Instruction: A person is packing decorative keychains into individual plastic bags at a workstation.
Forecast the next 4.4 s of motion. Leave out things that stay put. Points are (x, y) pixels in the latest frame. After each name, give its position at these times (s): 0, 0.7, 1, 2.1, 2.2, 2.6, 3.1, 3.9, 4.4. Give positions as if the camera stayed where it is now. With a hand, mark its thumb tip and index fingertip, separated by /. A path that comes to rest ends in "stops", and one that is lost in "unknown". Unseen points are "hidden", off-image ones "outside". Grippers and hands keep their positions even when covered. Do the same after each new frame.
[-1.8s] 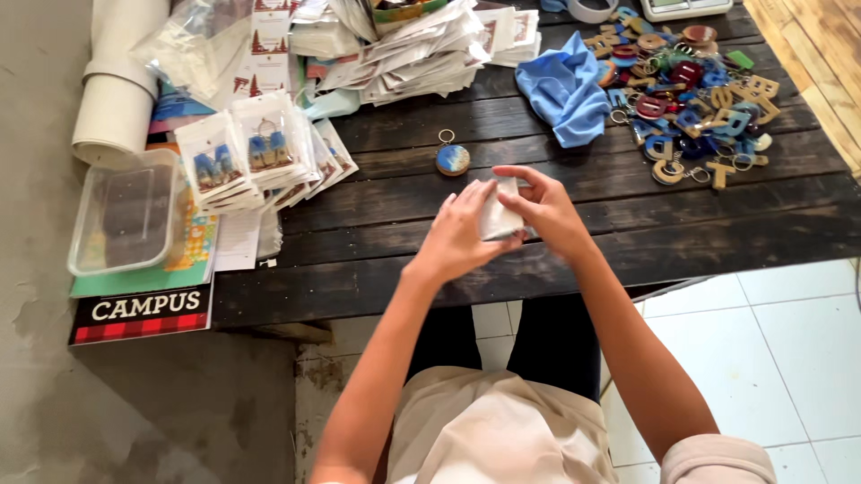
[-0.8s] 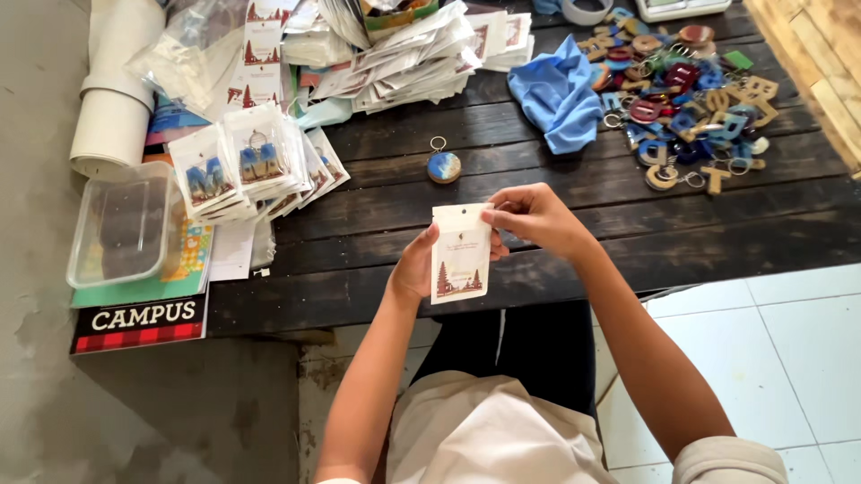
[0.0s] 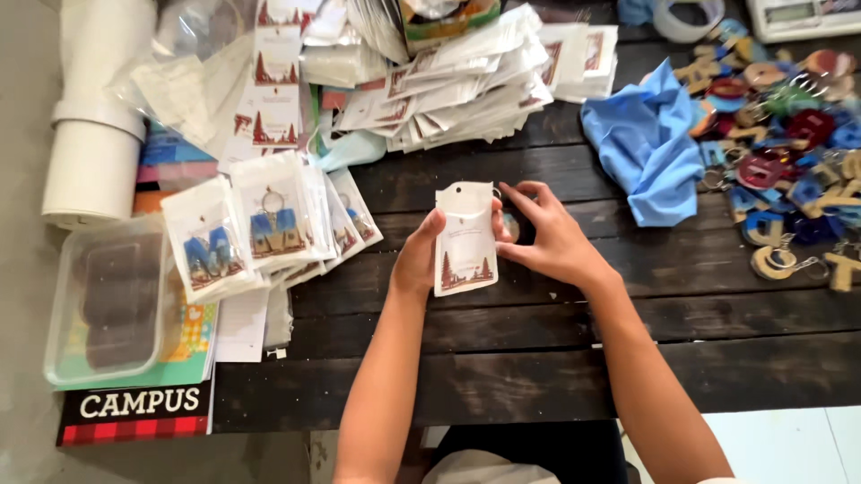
round blue resin and wood keychain: (506, 229) (526, 211) (546, 193) (505, 190) (507, 193) (512, 204) (516, 212) (510, 207) (506, 205)
left hand: (450, 214)/(497, 196) (433, 200)/(496, 194) (443, 208)/(511, 201) (470, 206)/(525, 207) (470, 209)/(525, 212) (475, 212)/(528, 220) (483, 222)/(529, 224) (474, 205)/(530, 219) (464, 199)/(532, 221)
right hand: (495, 239)/(502, 185) (511, 231)/(516, 186) (547, 187)/(533, 166) (505, 200)/(507, 161) (510, 201)/(510, 165) (531, 202)/(529, 185) (536, 213)/(528, 195) (523, 206)/(522, 186) (521, 206)/(517, 185)

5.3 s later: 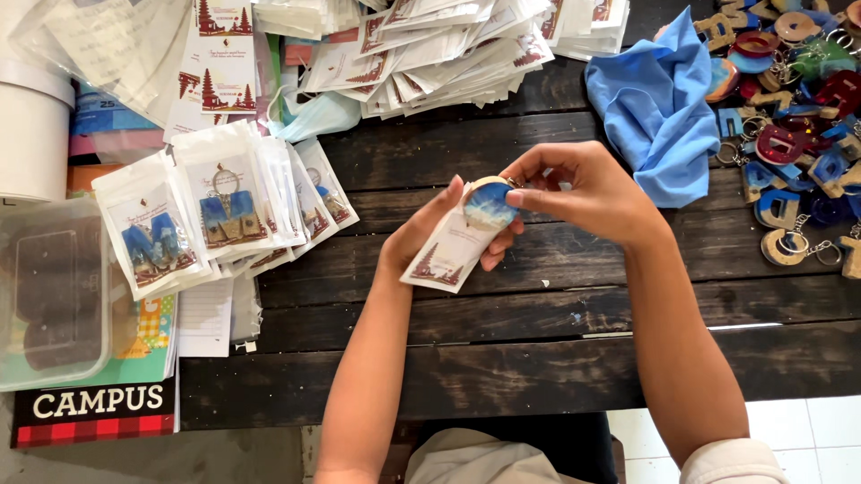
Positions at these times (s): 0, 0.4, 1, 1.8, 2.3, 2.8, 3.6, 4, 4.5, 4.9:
white zip pouch with clear front and temple print: (453, 243) (458, 231) (455, 231) (403, 154) (406, 145) (411, 140) (425, 136) (414, 144) stops
round blue resin and wood keychain: (491, 203) (500, 187) (490, 194) (460, 162) (437, 199) (437, 195) (445, 184) (434, 182) (438, 174) (434, 168)
left hand: (458, 181)/(520, 179) (457, 176)/(517, 220) (457, 174)/(508, 221) (409, 180)/(420, 102) (365, 146)/(457, 136) (387, 138)/(466, 137) (405, 140)/(476, 157) (387, 140)/(468, 157) (394, 143)/(477, 163) (395, 140)/(479, 146)
right hand: (507, 204)/(505, 189) (521, 188)/(518, 157) (509, 197)/(508, 174) (485, 171)/(488, 145) (445, 222)/(464, 129) (442, 224)/(456, 146) (440, 210)/(469, 164) (440, 210)/(462, 159) (450, 197)/(472, 170) (446, 183)/(466, 163)

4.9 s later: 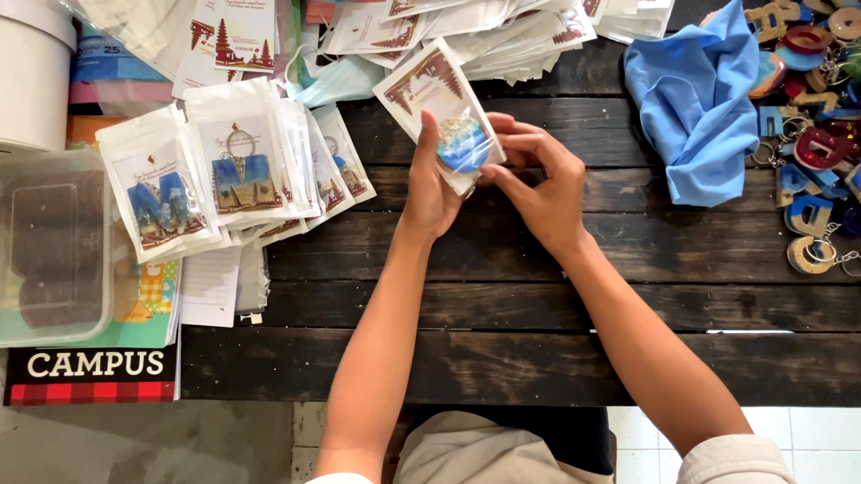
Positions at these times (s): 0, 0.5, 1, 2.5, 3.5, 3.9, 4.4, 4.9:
white zip pouch with clear front and temple print: (441, 116) (440, 116) (442, 119) (451, 121) (461, 123) (467, 122) (468, 122) (462, 127)
round blue resin and wood keychain: (461, 145) (460, 145) (458, 151) (458, 137) (463, 123) (468, 119) (470, 115) (450, 122)
left hand: (423, 112)/(509, 125) (468, 124)/(481, 94) (406, 110)/(487, 104) (412, 110)/(501, 100) (412, 118)/(519, 118) (417, 118)/(517, 117) (418, 118)/(518, 132) (488, 130)/(467, 97)
right hand: (473, 162)/(497, 142) (481, 174)/(493, 134) (465, 181)/(485, 141) (477, 166)/(488, 155) (479, 157)/(506, 172) (481, 152)/(508, 173) (489, 147)/(513, 173) (506, 130)/(502, 134)

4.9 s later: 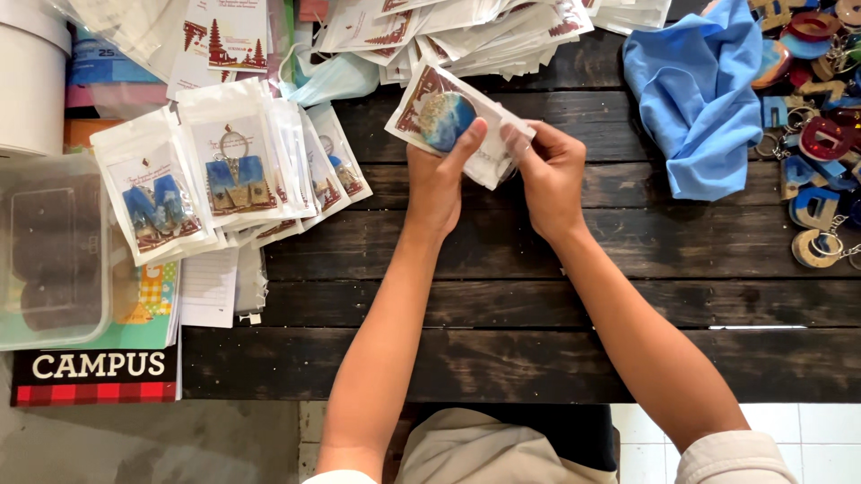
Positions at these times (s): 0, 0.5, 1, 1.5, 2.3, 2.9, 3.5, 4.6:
white zip pouch with clear front and temple print: (457, 125) (433, 120) (449, 119) (470, 117) (471, 109) (479, 119) (486, 127) (500, 128)
round blue resin and wood keychain: (445, 120) (416, 119) (437, 120) (459, 119) (454, 113) (468, 128) (471, 136) (483, 148)
left hand: (484, 128)/(463, 94) (449, 107)/(433, 82) (396, 109)/(428, 80) (440, 112)/(446, 89) (461, 117)/(456, 92) (440, 110)/(455, 86) (428, 112)/(475, 94) (485, 138)/(472, 109)
right hand: (501, 127)/(498, 131) (500, 139)/(493, 133) (511, 130)/(508, 133) (518, 126)/(508, 123) (554, 110)/(519, 117) (515, 137)/(498, 113) (515, 148)/(502, 125) (539, 115)/(536, 120)

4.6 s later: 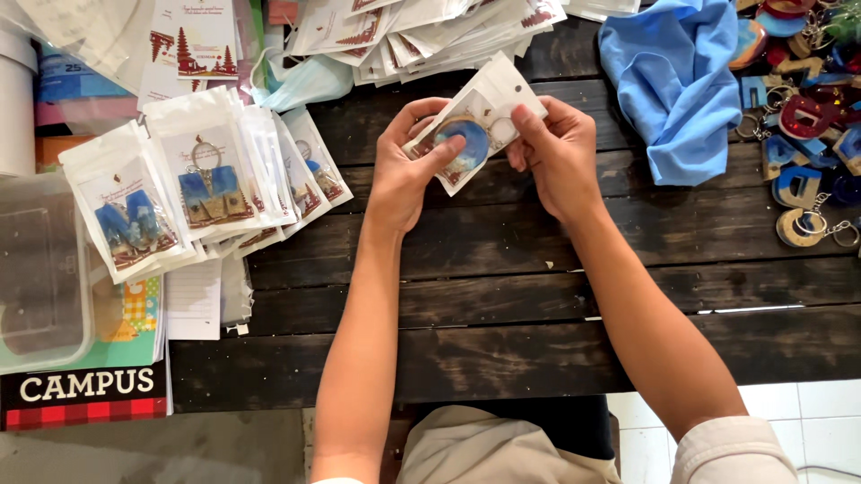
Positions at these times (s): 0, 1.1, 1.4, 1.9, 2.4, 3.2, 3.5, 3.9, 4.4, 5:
white zip pouch with clear front and temple print: (476, 124) (479, 161) (476, 161) (475, 161) (472, 159) (450, 133) (285, 135) (195, 181) (190, 177) (202, 173)
round blue resin and wood keychain: (460, 145) (479, 183) (475, 183) (473, 182) (473, 181) (455, 154) (289, 157) (197, 194) (191, 190) (209, 188)
left hand: (461, 135)/(446, 107) (451, 127)/(471, 144) (439, 123)/(463, 147) (440, 120)/(459, 152) (436, 117)/(454, 154) (367, 106)/(430, 99) (388, 106)/(437, 102) (407, 98)/(461, 98) (398, 100)/(448, 102) (399, 100)/(450, 100)
right hand: (515, 109)/(512, 114) (481, 119)/(481, 132) (508, 107)/(484, 135) (479, 118)/(477, 138) (524, 108)/(500, 145) (475, 124)/(465, 133) (308, 119)/(320, 133) (200, 167)/(235, 175) (198, 166)/(245, 189) (218, 145)/(258, 184)

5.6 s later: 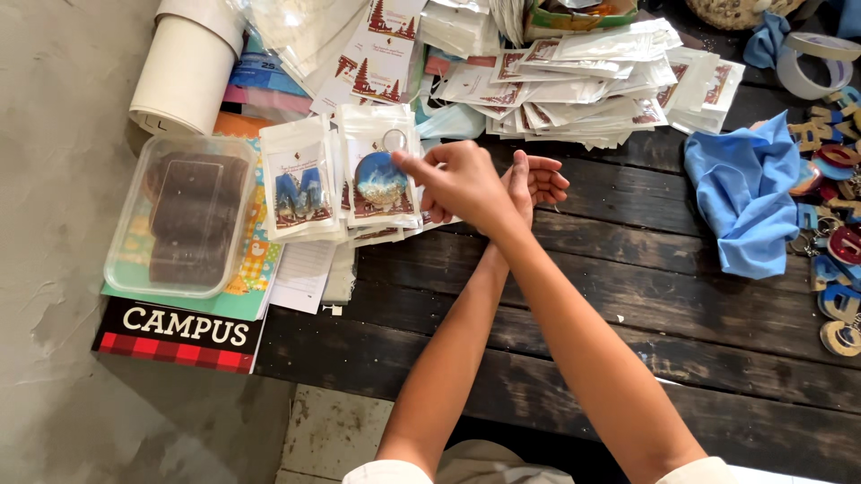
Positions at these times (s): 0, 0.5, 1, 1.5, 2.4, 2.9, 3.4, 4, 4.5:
white zip pouch with clear front and temple print: (381, 165) (411, 163) (572, 183) (571, 204) (569, 209) (580, 208) (578, 202) (565, 197) (544, 171)
round blue resin and wood keychain: (381, 180) (411, 180) (568, 203) (568, 222) (564, 226) (575, 224) (572, 220) (561, 217) (547, 189)
left hand: (517, 152)/(558, 164) (518, 150)/(555, 163) (538, 155)/(554, 160) (568, 175)/(563, 181) (552, 171)/(563, 185) (577, 173)/(577, 186) (564, 168)/(574, 181) (534, 165)/(554, 177) (500, 144)/(546, 144)
right hand: (404, 156)/(417, 187) (422, 174)/(438, 176) (579, 189)/(585, 184) (580, 181)/(584, 184) (606, 179)/(590, 192) (581, 174)/(586, 180) (597, 170)/(584, 181) (603, 176)/(585, 183) (583, 140)/(571, 145)

